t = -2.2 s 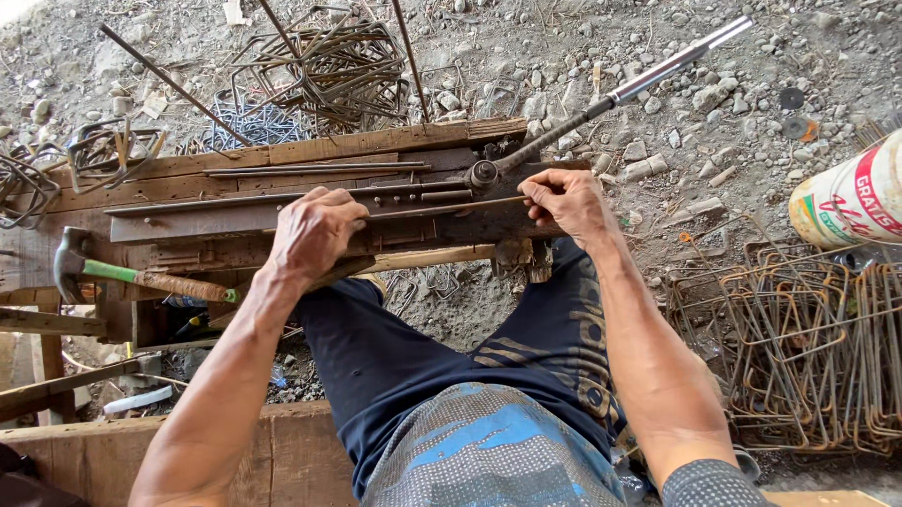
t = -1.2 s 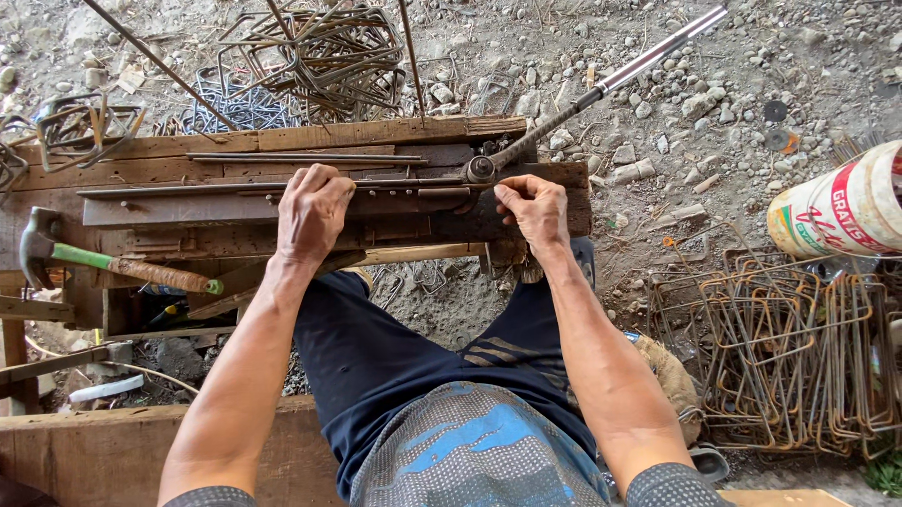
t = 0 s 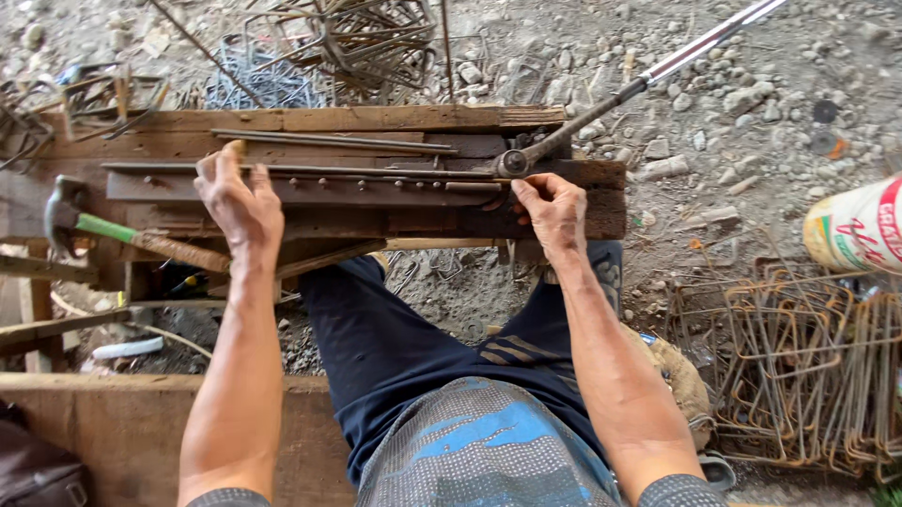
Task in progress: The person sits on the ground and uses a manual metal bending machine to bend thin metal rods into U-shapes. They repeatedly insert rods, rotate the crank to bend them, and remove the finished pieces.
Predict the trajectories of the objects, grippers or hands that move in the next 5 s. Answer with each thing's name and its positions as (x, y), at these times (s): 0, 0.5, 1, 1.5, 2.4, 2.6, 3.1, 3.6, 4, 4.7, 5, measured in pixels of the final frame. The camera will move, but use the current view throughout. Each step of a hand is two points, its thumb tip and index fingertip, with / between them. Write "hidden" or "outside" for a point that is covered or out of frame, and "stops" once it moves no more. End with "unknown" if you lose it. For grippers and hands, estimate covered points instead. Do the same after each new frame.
thin metal rod: (395, 176) (395, 178) (394, 177) (398, 176) (403, 184) (401, 184) (394, 178) (397, 182) (399, 186) (612, 214) (670, 216)
long metal bender lever: (643, 82) (643, 82) (643, 82) (643, 82) (665, 97) (678, 119) (700, 286) (704, 277) (720, 224) (716, 133) (716, 133)
left hand: (268, 167)/(257, 145) (269, 184)/(232, 161) (273, 179)/(260, 165) (295, 174)/(281, 153) (337, 182)/(327, 172) (338, 181)/(328, 173) (340, 181)/(332, 170) (336, 180)/(334, 180) (333, 196)/(335, 199) (548, 280)/(547, 243) (486, 288)/(494, 272)
right hand: (515, 186)/(519, 188) (514, 187)/(518, 186) (516, 187)/(521, 188) (547, 175)/(548, 170) (657, 110)/(676, 105) (687, 111)/(694, 123) (675, 281)/(699, 295) (695, 271)/(703, 272) (696, 224)/(715, 194) (618, 268)/(600, 262) (675, 237)/(666, 239)

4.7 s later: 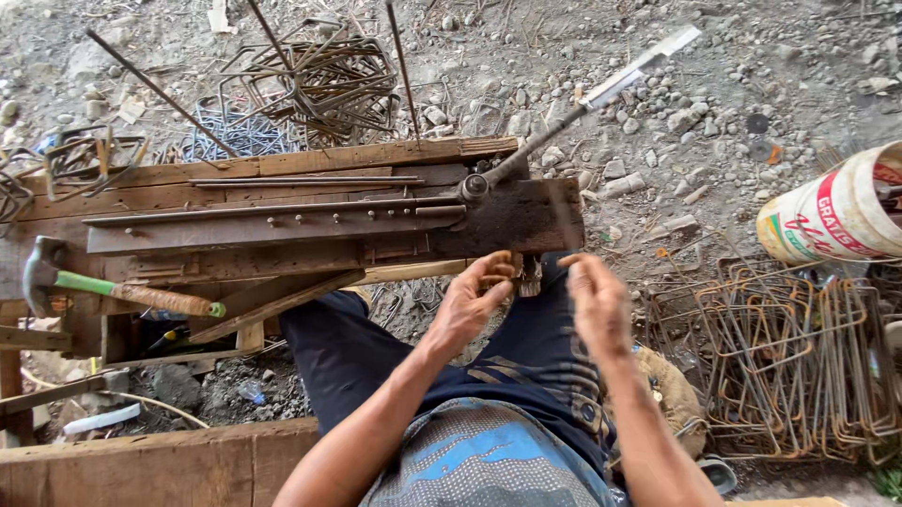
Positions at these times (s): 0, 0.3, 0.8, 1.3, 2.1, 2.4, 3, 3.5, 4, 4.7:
thin metal rod: (562, 218) (618, 218) (521, 207) (505, 198) (499, 200) (505, 200) (509, 205) (489, 257) (463, 264) (472, 271)
long metal bender lever: (585, 107) (585, 107) (585, 107) (585, 107) (585, 107) (563, 77) (597, 106) (645, 225) (639, 305) (653, 247)
left hand: (513, 285)/(510, 251) (459, 301)/(465, 285) (375, 239)/(379, 225) (413, 219)/(412, 206) (414, 222)/(415, 207) (411, 224)/(412, 205) (409, 223)/(410, 205) (413, 224)/(413, 208) (402, 232)/(406, 205) (483, 342)/(487, 340)
right hand: (574, 266)/(558, 263) (625, 236)/(618, 239) (597, 222)/(597, 220) (561, 197)/(565, 201) (559, 187)/(559, 186) (566, 139)/(556, 112) (596, 138)/(601, 132) (629, 222)/(644, 230) (626, 288)/(637, 299) (639, 241)/(645, 251)

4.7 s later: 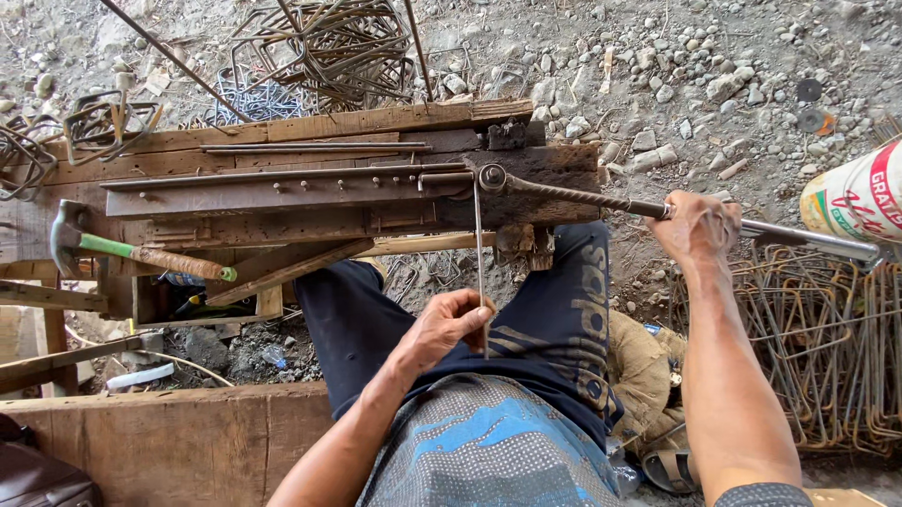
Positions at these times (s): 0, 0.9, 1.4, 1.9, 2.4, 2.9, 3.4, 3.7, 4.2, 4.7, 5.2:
thin metal rod: (479, 239) (429, 245) (432, 244) (441, 178) (452, 151) (460, 151) (455, 155) (453, 154) (455, 173) (466, 172) (471, 174)
long metal bender lever: (671, 213) (669, 205) (662, 198) (512, 38) (512, 38) (512, 38) (512, 38) (512, 38) (512, 38) (512, 38) (585, 32)
left hand: (489, 312)/(493, 310) (433, 320)/(441, 304) (451, 321)/(452, 309) (467, 290)/(471, 275) (418, 158)/(425, 153) (416, 152)/(427, 157) (412, 150)/(422, 162) (405, 178)/(401, 150) (421, 207)/(420, 184) (433, 232)/(416, 181) (435, 235)/(415, 188)
right hand: (662, 212)/(668, 222) (648, 204)/(669, 220) (632, 215)/(655, 181) (465, 232)/(459, 224) (499, 147)/(494, 149) (501, 150)/(529, 166) (501, 159)/(528, 177) (512, 144)/(527, 152) (511, 172)/(517, 171) (544, 133)/(537, 126) (608, 92)/(597, 86)

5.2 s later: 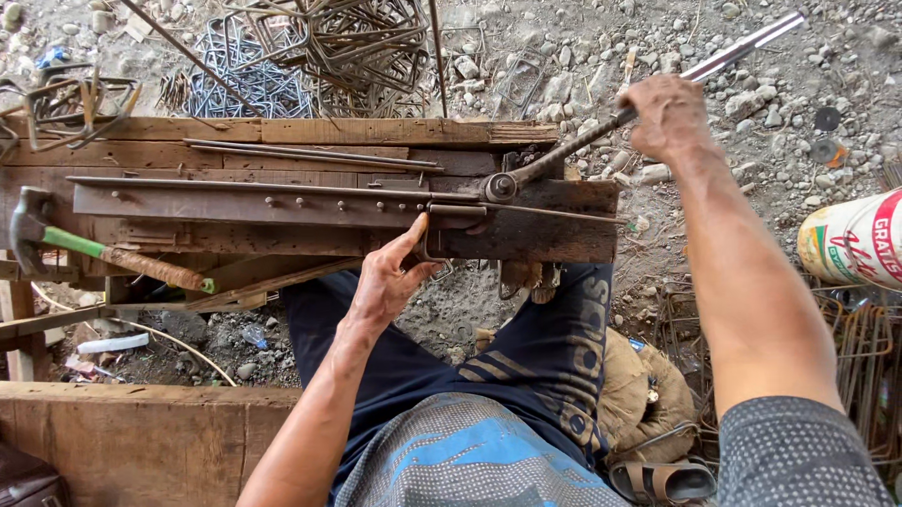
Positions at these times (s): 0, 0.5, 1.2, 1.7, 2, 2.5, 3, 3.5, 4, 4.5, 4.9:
thin metal rod: (486, 206) (483, 207) (456, 219) (465, 211) (474, 227) (435, 277) (444, 252) (457, 203) (449, 196) (434, 177) (438, 207)
long metal bender lever: (648, 103) (685, 136) (648, 415) (680, 369) (692, 344) (696, 333) (631, 313) stops
left hand: (440, 268)/(423, 214) (439, 266)/(423, 214) (437, 277)/(417, 224) (472, 321)/(476, 298) (487, 314)/(497, 301) (444, 354)/(454, 338) (472, 338)/(478, 314) (413, 204)/(426, 197) (414, 188)/(423, 188) (401, 210)/(409, 185) (422, 251)/(414, 219)
right hand: (640, 121)/(629, 111) (690, 99)/(674, 94) (648, 328)/(662, 340) (660, 308)/(673, 318) (664, 292)/(679, 302) (654, 293)/(678, 278) (459, 311)/(453, 301) (505, 199)/(501, 206) (480, 203)/(509, 221) (509, 188)/(517, 207) (525, 222)/(521, 222)

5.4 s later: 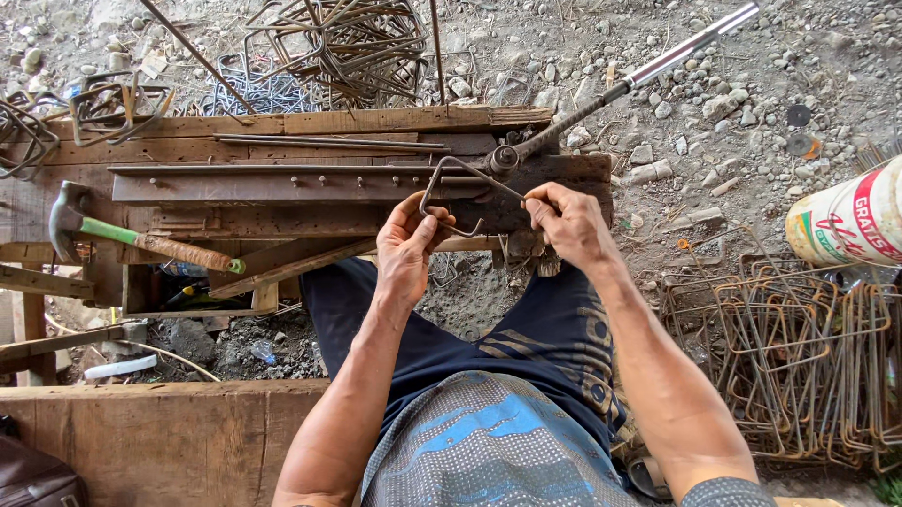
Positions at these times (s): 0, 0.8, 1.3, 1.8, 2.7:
thin metal rod: (454, 166) (491, 177) (483, 182) (493, 194) (492, 206)
long metal bender lever: (629, 83) (629, 83) (629, 83) (629, 83) (677, 228)
left hand: (433, 219)/(427, 195) (443, 232)/(426, 201) (410, 208)/(414, 219) (432, 227)/(423, 237) (435, 230)/(426, 234)
right hand: (528, 203)/(522, 210) (495, 214)/(488, 221) (489, 190)/(474, 219) (491, 207)/(494, 237) (662, 250)/(707, 272)

